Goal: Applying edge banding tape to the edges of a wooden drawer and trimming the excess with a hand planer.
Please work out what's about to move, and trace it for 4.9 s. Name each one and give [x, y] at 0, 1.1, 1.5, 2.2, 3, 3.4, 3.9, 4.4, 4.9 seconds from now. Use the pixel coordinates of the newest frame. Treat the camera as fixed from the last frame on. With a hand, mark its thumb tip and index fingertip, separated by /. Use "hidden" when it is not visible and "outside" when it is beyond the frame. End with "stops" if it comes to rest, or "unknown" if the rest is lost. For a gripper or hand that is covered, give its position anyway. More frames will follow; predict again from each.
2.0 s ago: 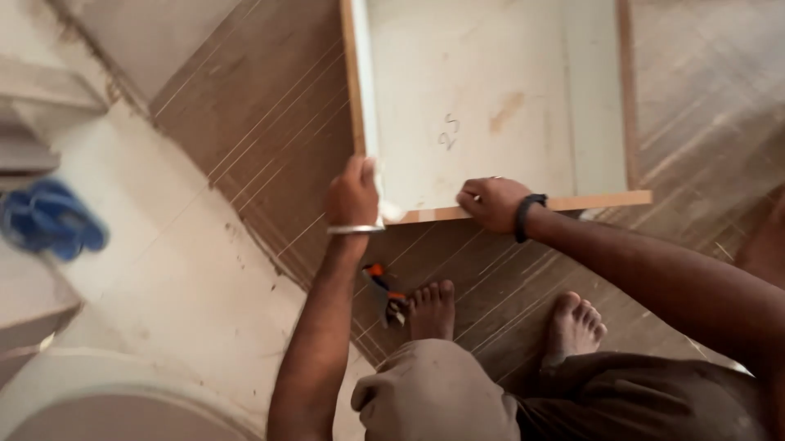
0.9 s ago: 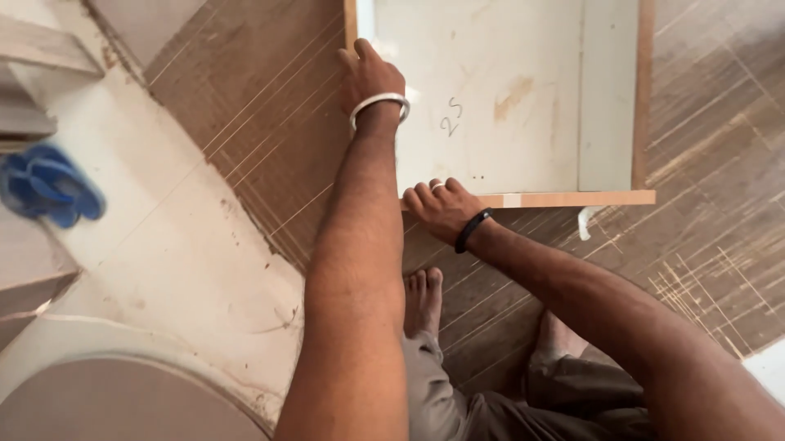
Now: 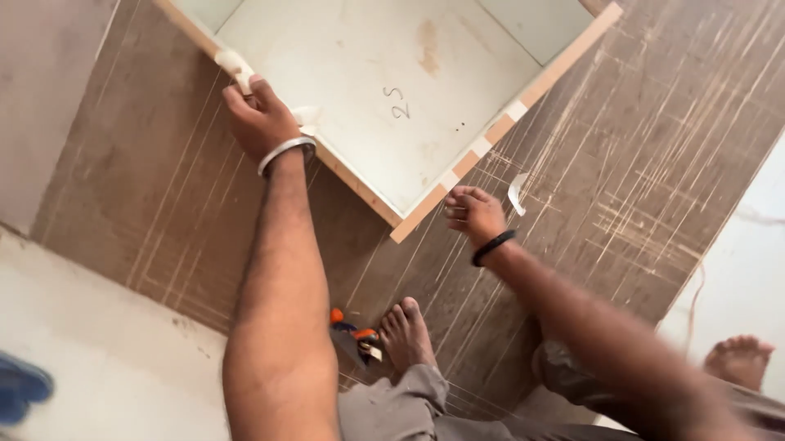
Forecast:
white wooden drawer: [392, 74] [354, 69] [369, 89] [378, 90] [358, 75] [361, 58] [366, 57] [360, 44] [363, 50]
crumpled wad of masking tape: [245, 78] [363, 133] [363, 139] [457, 177] [368, 130] stops
left hand: [257, 75]/[251, 86] [358, 85]/[347, 93] [354, 92]/[344, 99] [440, 195]/[428, 179] [371, 137]/[358, 136] [373, 139]/[358, 135] [371, 139]/[357, 134] [373, 138]/[361, 122] [369, 139]/[355, 126]
right hand: [460, 193]/[453, 191] [445, 194]/[440, 190] [459, 184]/[452, 186] [537, 149]/[530, 152] [464, 176]/[455, 163] [469, 174]/[456, 158] [467, 157]/[459, 157] [465, 153]/[458, 159] [484, 150]/[486, 155]

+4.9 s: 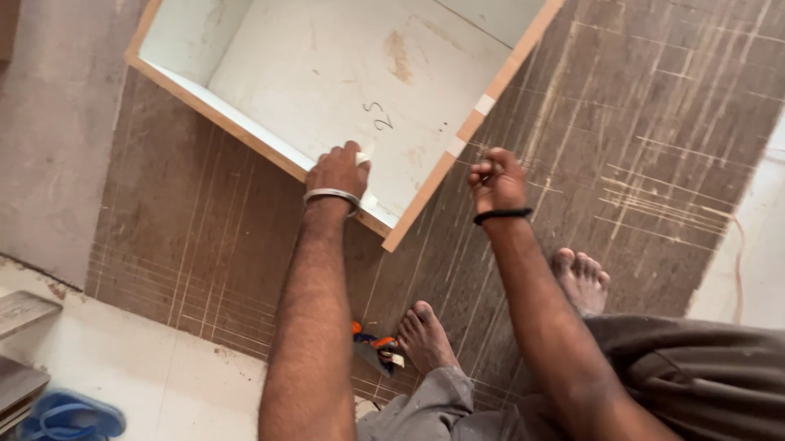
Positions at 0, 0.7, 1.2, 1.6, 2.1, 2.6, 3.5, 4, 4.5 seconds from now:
white wooden drawer: [346, 86] [343, 77] [343, 71] [340, 71] [341, 81] [341, 93] [330, 103] [322, 102] [309, 124]
crumpled wad of masking tape: [364, 157] [362, 160] [361, 156] [359, 160] [372, 179] [458, 198] [448, 241] [446, 196] [300, 166]
strip of masking tape: [456, 146] [456, 146] [452, 144] [451, 148] [463, 156] [483, 166] hidden hidden hidden
strip of masking tape: [485, 104] [485, 104] [485, 104] [485, 104] [485, 104] [485, 104] [485, 104] [485, 104] [464, 137]
left hand: [366, 166]/[352, 156] [365, 164]/[350, 155] [365, 160]/[352, 151] [365, 163]/[351, 155] [362, 157]/[370, 141] [474, 189]/[460, 152] [465, 176]/[467, 160] [445, 166]/[436, 163] [295, 161]/[284, 155]
right hand: [482, 155]/[485, 159] [453, 159]/[449, 165] [458, 161]/[450, 165] [452, 161]/[449, 168] [481, 163]/[480, 168] [495, 159]/[489, 166] [500, 140]/[479, 138] [478, 139]/[471, 146] [467, 146]/[465, 151]

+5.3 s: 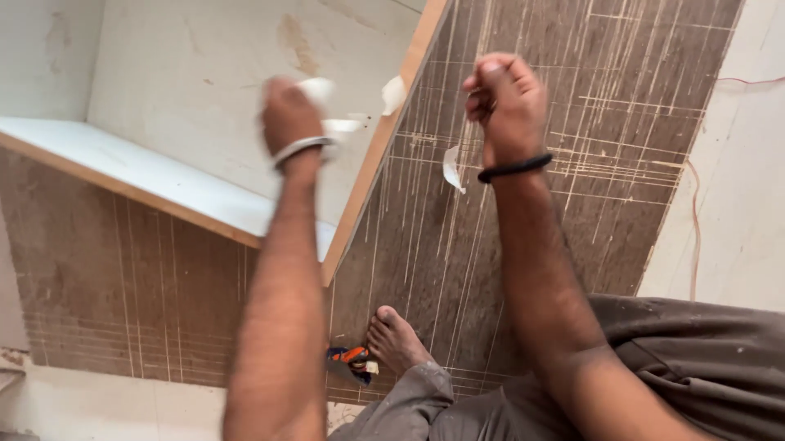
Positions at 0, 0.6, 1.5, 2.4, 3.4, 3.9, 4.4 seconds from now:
white wooden drawer: [227, 104] [227, 104] [275, 84] [299, 74] [291, 73] [296, 83] [312, 101]
crumpled wad of masking tape: [321, 104] [383, 178] [248, 163] [239, 213] [210, 193] [177, 260] [177, 260]
strip of masking tape: [392, 94] [382, 64] hidden hidden hidden hidden hidden
left hand: [292, 89]/[296, 94] [417, 80]/[401, 84] [194, 136]/[196, 147] [146, 179]/[165, 203] [158, 211]/[141, 197] [149, 173]/[131, 194] [151, 157]/[135, 178]
right hand: [489, 62]/[483, 66] [451, 89]/[445, 87] [375, 113]/[380, 76] [408, 140]/[395, 104] [405, 123]/[398, 83] [408, 25]/outside [385, 57]/[403, 68]

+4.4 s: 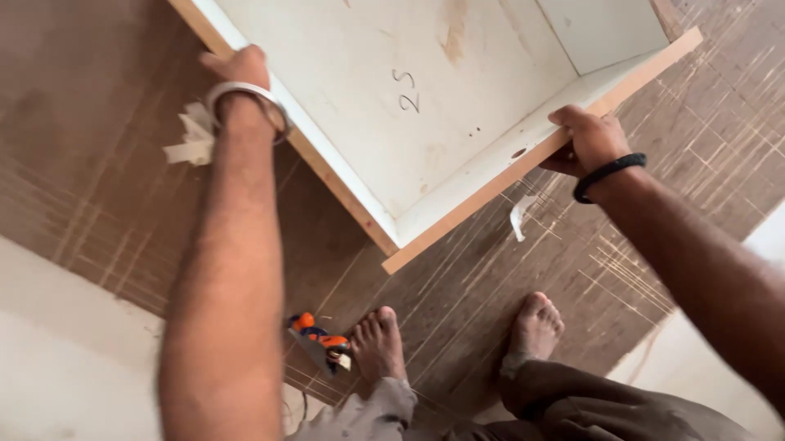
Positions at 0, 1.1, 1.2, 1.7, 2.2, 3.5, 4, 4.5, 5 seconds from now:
white wooden drawer: [423, 92] [432, 84] [430, 88] [429, 108] [420, 106] [437, 168] [387, 190] [382, 191] [381, 178]
hand planer with orange knob: [319, 343] [319, 343] [319, 343] [319, 343] [319, 343] hidden [298, 361] [301, 351] [277, 401]
left hand: [256, 51]/[213, 58] [290, 97]/[248, 49] [287, 86]/[233, 49] [276, 103]/[244, 68] [272, 97]/[238, 69] [322, 361]/[327, 335] [330, 374]/[293, 376] [309, 344]/[294, 348] [267, 386]/[261, 372]
right hand: [555, 112]/[552, 127] [589, 141]/[582, 138] [591, 137]/[585, 137] [588, 130]/[581, 148] [585, 118]/[586, 164] [617, 157]/[609, 151] [564, 230]/[561, 225] [599, 253]/[588, 242] [623, 271]/[616, 262]

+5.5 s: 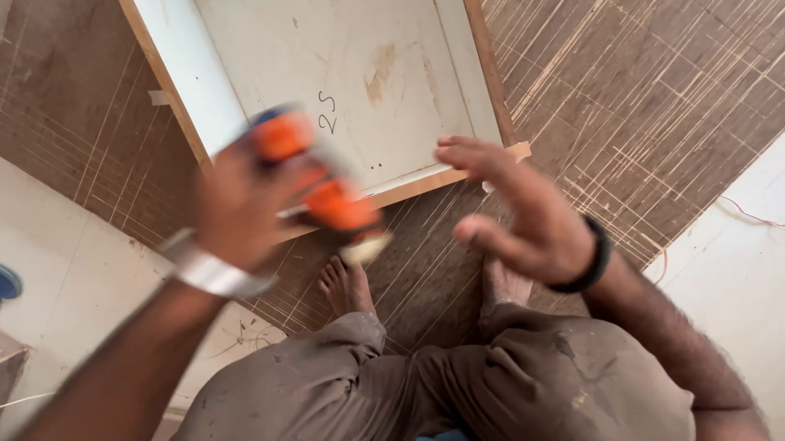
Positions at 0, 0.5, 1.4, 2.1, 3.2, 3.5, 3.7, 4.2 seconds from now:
white wooden drawer: [331, 92] [331, 92] [362, 100] [364, 110] [350, 101] [349, 108] [352, 106] [350, 98]
hand planer with orange knob: [319, 184] [670, 101] [580, 84] [571, 96] [576, 96] [580, 111] [567, 95] [570, 100]
left hand: [316, 169]/[314, 155] [637, 133]/[613, 108] [552, 106]/[533, 110] [548, 109]/[532, 117] stops
right hand: [456, 227]/[451, 153] [642, 160]/[647, 136] [600, 111]/[583, 117] [590, 102]/[578, 116] [590, 103]/[580, 120] [594, 113]/[586, 132] [581, 96]/[571, 117] [585, 103]/[580, 126]

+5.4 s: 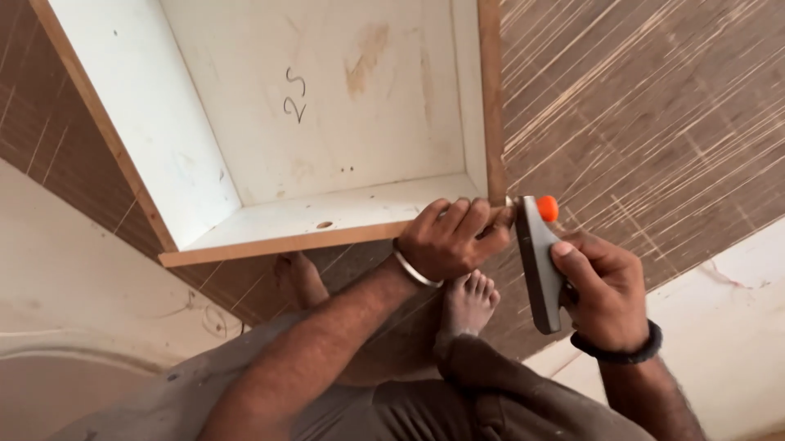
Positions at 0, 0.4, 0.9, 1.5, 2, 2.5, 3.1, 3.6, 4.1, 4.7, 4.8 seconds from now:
white wooden drawer: [294, 116] [300, 111] [287, 110] [286, 98] [286, 101] [287, 100] [284, 94] [284, 89] [303, 71] [295, 67] [286, 69]
hand planer with orange knob: [540, 260] [540, 255] [522, 226] [534, 242] [528, 232] [517, 215] [533, 243] [524, 241] [532, 267] [512, 267] [514, 261]
left hand: [499, 222]/[490, 218] [502, 221]/[489, 219] [501, 218]/[488, 216] [501, 217]/[489, 212] [505, 218]/[490, 216] [503, 221]/[495, 214] [504, 221]/[490, 215] [502, 222]/[508, 204] [483, 221]/[517, 204] [496, 221]/[507, 213] [494, 218]/[502, 213]
right hand: [558, 238]/[543, 254] [559, 232]/[547, 256] [546, 213]/[532, 231] [555, 220]/[541, 240] [553, 219]/[538, 239] [541, 202]/[527, 224] [558, 224]/[540, 235] [545, 226]/[533, 243] [547, 256]/[534, 264] [522, 264]/[523, 259] [523, 264]/[524, 257]

